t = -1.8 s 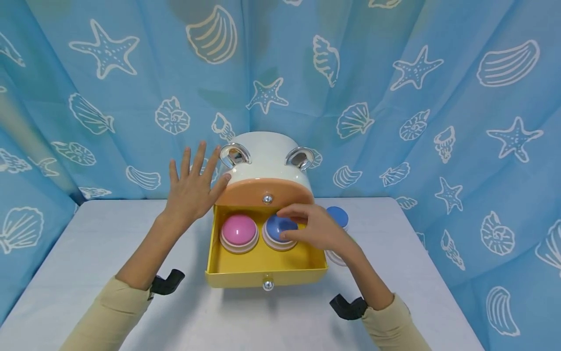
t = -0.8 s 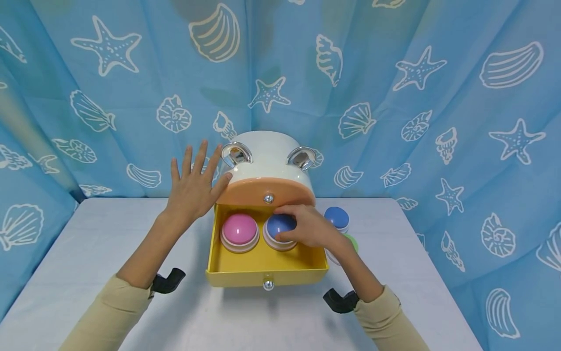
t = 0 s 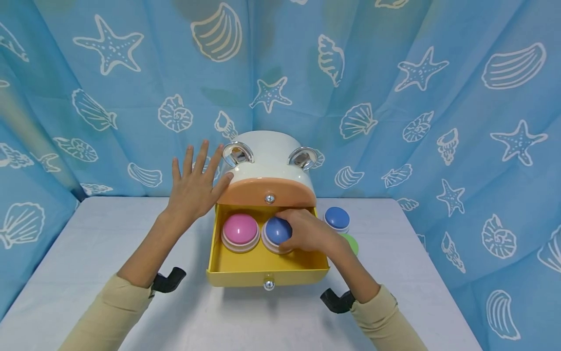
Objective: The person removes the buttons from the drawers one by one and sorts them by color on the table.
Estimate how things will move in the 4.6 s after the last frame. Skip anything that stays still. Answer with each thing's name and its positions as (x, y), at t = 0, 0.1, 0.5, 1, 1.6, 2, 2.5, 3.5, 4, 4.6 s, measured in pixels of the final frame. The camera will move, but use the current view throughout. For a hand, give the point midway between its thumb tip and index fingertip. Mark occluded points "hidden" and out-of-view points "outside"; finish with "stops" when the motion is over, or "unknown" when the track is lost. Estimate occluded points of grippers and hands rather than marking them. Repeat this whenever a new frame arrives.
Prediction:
blue round button: (279, 233) (279, 233) (279, 233) (301, 224) (341, 215) (358, 210) (367, 208) (368, 218) stops
right hand: (279, 232) (279, 232) (280, 228) (301, 220) (341, 211) (358, 205) (366, 203) (365, 213) (364, 215) (362, 208)

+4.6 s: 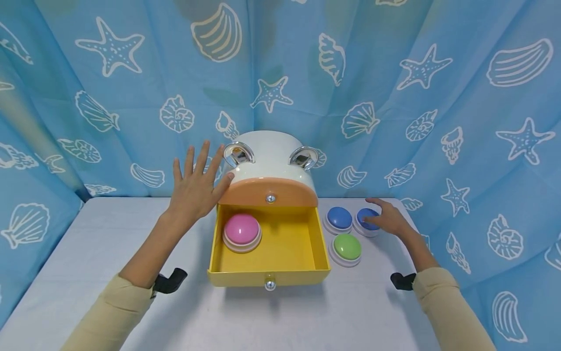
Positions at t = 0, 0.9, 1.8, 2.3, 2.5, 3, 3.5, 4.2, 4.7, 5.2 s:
pink round button: (242, 231) (242, 231) (242, 231) (240, 231) (241, 231) (241, 231) (242, 234) (257, 234) (289, 227) (341, 224)
right hand: (365, 208) (318, 207) (251, 227) (246, 226) (245, 227) (246, 227) (246, 231) (260, 230) (292, 222) (343, 222)

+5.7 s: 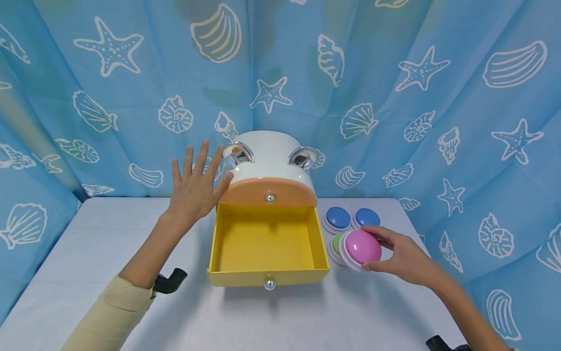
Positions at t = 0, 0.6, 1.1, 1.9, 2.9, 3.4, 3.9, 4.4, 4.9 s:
pink round button: (361, 249) (360, 274) (355, 282) stops
right hand: (362, 244) (358, 268) (353, 276) (353, 277) (339, 257) (292, 284) (277, 286) (274, 283) (277, 270)

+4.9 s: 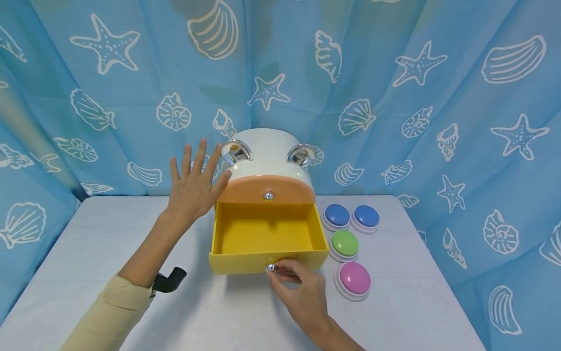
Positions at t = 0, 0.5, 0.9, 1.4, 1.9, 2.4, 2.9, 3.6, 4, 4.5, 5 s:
yellow drawer: (268, 240) (266, 234) (265, 228) (265, 218) (264, 213) stops
gray-green drawer: hidden hidden hidden (258, 229) (258, 229) (258, 229) (258, 229) (260, 228) (259, 230) (260, 237) (261, 246)
right hand: (275, 267) (271, 256) (270, 244) (270, 225) (269, 217) (270, 217) (268, 231) (266, 232) (266, 233) (266, 247) (267, 265)

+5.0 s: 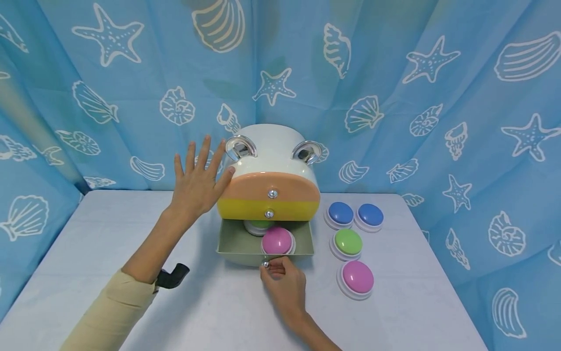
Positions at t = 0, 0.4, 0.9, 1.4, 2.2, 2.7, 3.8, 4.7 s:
gray-green drawer: (265, 245) (265, 250) (265, 254) stops
pink round button: (278, 242) (278, 242) (278, 242) (278, 242) (278, 242) (278, 242) (279, 267) (305, 249)
right hand: (270, 263) (270, 274) (271, 285) (270, 289) (280, 279) (282, 262) (279, 262) (307, 243)

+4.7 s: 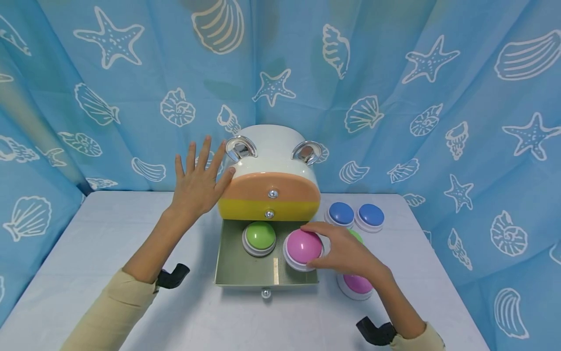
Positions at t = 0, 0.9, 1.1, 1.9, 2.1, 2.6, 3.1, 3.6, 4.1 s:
pink round button: (303, 249) (393, 270) (397, 273) (392, 278) stops
right hand: (307, 243) (391, 264) (394, 267) (390, 269) (386, 260) (321, 246) (281, 236) (271, 232) (268, 235)

